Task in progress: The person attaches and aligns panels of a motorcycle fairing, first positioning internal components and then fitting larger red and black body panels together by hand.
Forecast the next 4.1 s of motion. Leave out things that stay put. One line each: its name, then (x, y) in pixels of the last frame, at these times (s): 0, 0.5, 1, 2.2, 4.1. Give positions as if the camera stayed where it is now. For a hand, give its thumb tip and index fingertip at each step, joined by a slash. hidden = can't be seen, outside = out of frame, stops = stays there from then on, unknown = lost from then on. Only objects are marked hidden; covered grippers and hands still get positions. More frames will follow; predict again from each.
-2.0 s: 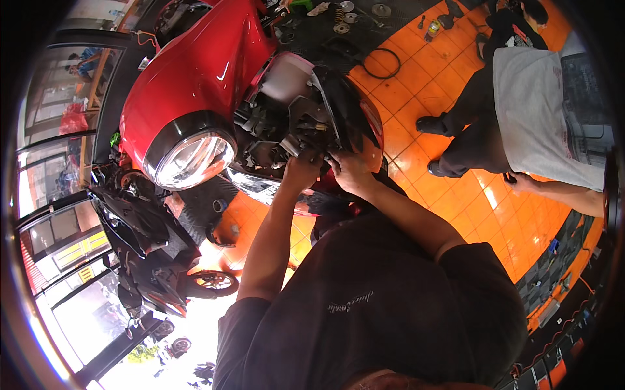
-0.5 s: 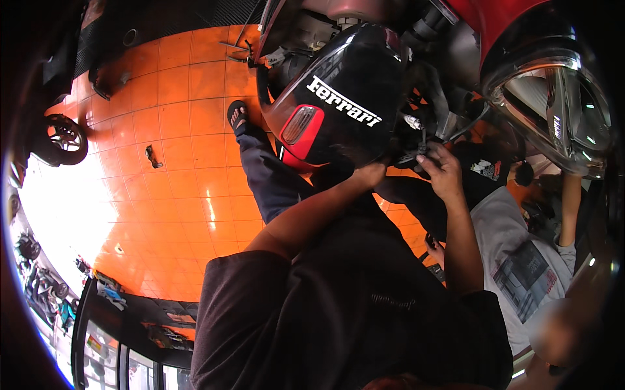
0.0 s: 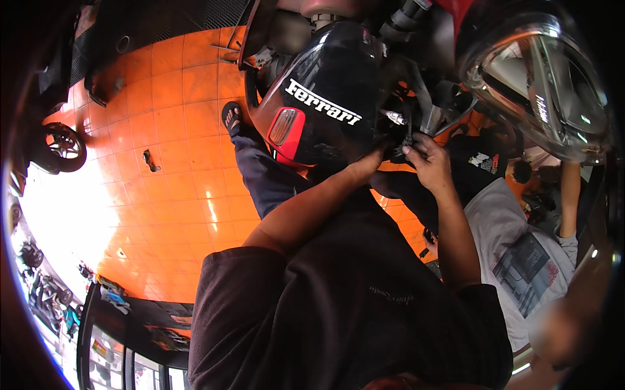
black Ferrari front fairing panel: (347, 112) (338, 107) (374, 130) (347, 115) (365, 131)
left hand: (394, 139)/(396, 137) (377, 133)/(380, 132) (352, 175)/(367, 148) unknown
right hand: (405, 149)/(409, 136) (400, 149)/(405, 135) (378, 165)/(381, 147) (330, 127)/(328, 93) (337, 146)/(339, 126)

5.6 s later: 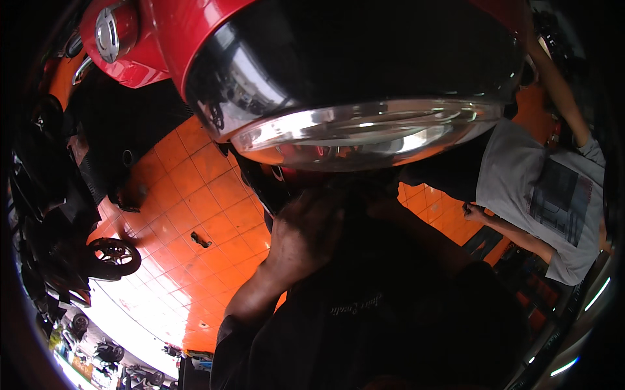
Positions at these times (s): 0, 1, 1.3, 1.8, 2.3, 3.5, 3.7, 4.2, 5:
black Ferrari front fairing panel: (322, 185) (332, 174) (337, 170) (333, 163) (330, 149) (326, 148) (333, 144) (326, 137) (332, 134)
left hand: (338, 215)/(340, 196) (319, 196)/(318, 184) (311, 180)/(307, 168) (274, 122)/(265, 112) (263, 99)/(268, 80) (256, 90)/(253, 67) (276, 78)/(248, 54) (252, 68)/(232, 48) (259, 72)/(244, 53)
right hand: (354, 190)/(347, 178) (331, 163)/(326, 147) (338, 186)/(334, 168) (340, 180)/(340, 165) (315, 164)/(313, 147) (311, 156)/(315, 150) (309, 154)/(308, 147) (301, 147)/(299, 149) (302, 157)/(298, 150)

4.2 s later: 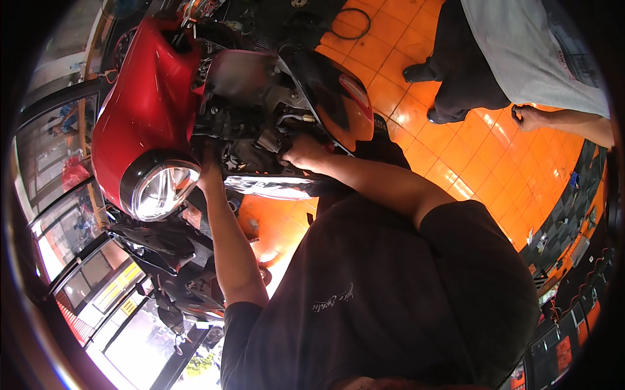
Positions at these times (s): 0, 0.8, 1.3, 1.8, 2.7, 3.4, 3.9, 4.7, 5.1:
black Ferrari front fairing panel: (298, 136) (295, 134) (292, 137) (289, 137) (293, 141) (295, 136) (290, 138) (293, 145) (292, 149)
left hand: (207, 142)/(194, 139) (208, 144)/(198, 139) (206, 145)/(196, 140) (210, 147)/(196, 142) (201, 155)/(204, 149) (203, 152)/(212, 149) (212, 150)/(213, 144) (217, 151)/(219, 145) (213, 157)/(207, 147)
right hand: (283, 155)/(288, 157) (278, 166)/(279, 160) (290, 172)/(279, 165) (311, 172)/(296, 166) (284, 171)/(284, 169) (281, 173)/(279, 172) (285, 166)/(277, 164) (280, 168)/(283, 162) (282, 172)/(289, 166)

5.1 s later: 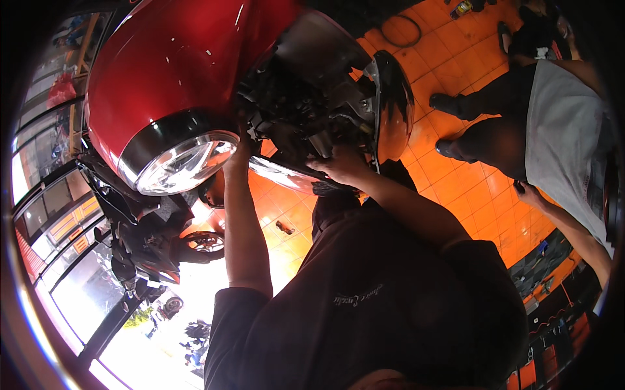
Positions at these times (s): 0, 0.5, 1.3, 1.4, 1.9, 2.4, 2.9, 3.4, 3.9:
left hand: (235, 121)/(231, 108) (245, 116)/(235, 107) (241, 119)/(241, 112) (241, 118)/(242, 112) (243, 118)/(245, 110) (241, 121)/(246, 113) (243, 118)/(248, 111) (247, 114)/(250, 108) (252, 111)/(255, 106)
right hand: (309, 164)/(314, 159) (329, 156)/(325, 144) (323, 167)/(322, 154) (323, 169)/(323, 156) (320, 167)/(322, 156) (323, 168)/(320, 153) (315, 163)/(313, 146) (318, 166)/(319, 152) (311, 167)/(315, 154)

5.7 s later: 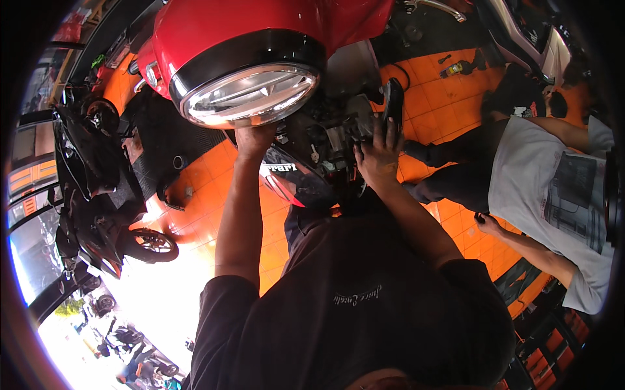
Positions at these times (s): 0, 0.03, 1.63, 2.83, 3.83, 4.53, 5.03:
black Ferrari front fairing panel: (327, 161) (327, 161) (325, 156) (311, 136) (269, 139) (282, 142) (328, 137)
left hand: (273, 110)/(269, 97) (274, 109)/(269, 96) (253, 168)/(254, 163) (214, 139)/(223, 131) (230, 133)/(229, 129) (233, 155)/(238, 147) (261, 151)/(279, 144)
right hand: (358, 150)/(365, 144) (357, 149)/(365, 145) (404, 110)/(392, 112) (395, 89)/(388, 87) unknown

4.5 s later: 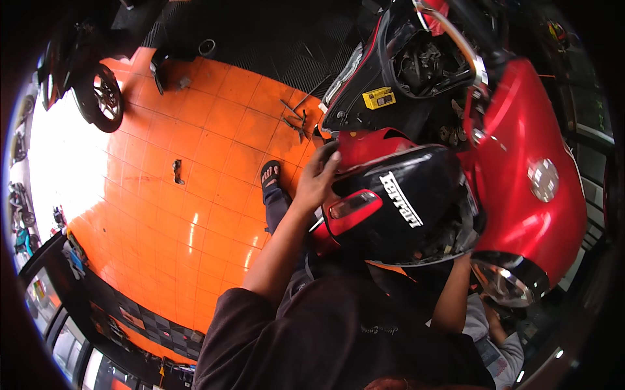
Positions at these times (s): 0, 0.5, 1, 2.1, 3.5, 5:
black Ferrari front fairing panel: (395, 210) (404, 224) (396, 232) (382, 232) (381, 186) (389, 208)
left hand: (335, 155)/(336, 144) (321, 149)/(337, 157) (310, 152)/(325, 161) (312, 156)/(326, 162) (377, 208)/(375, 162) (363, 154)/(356, 143)

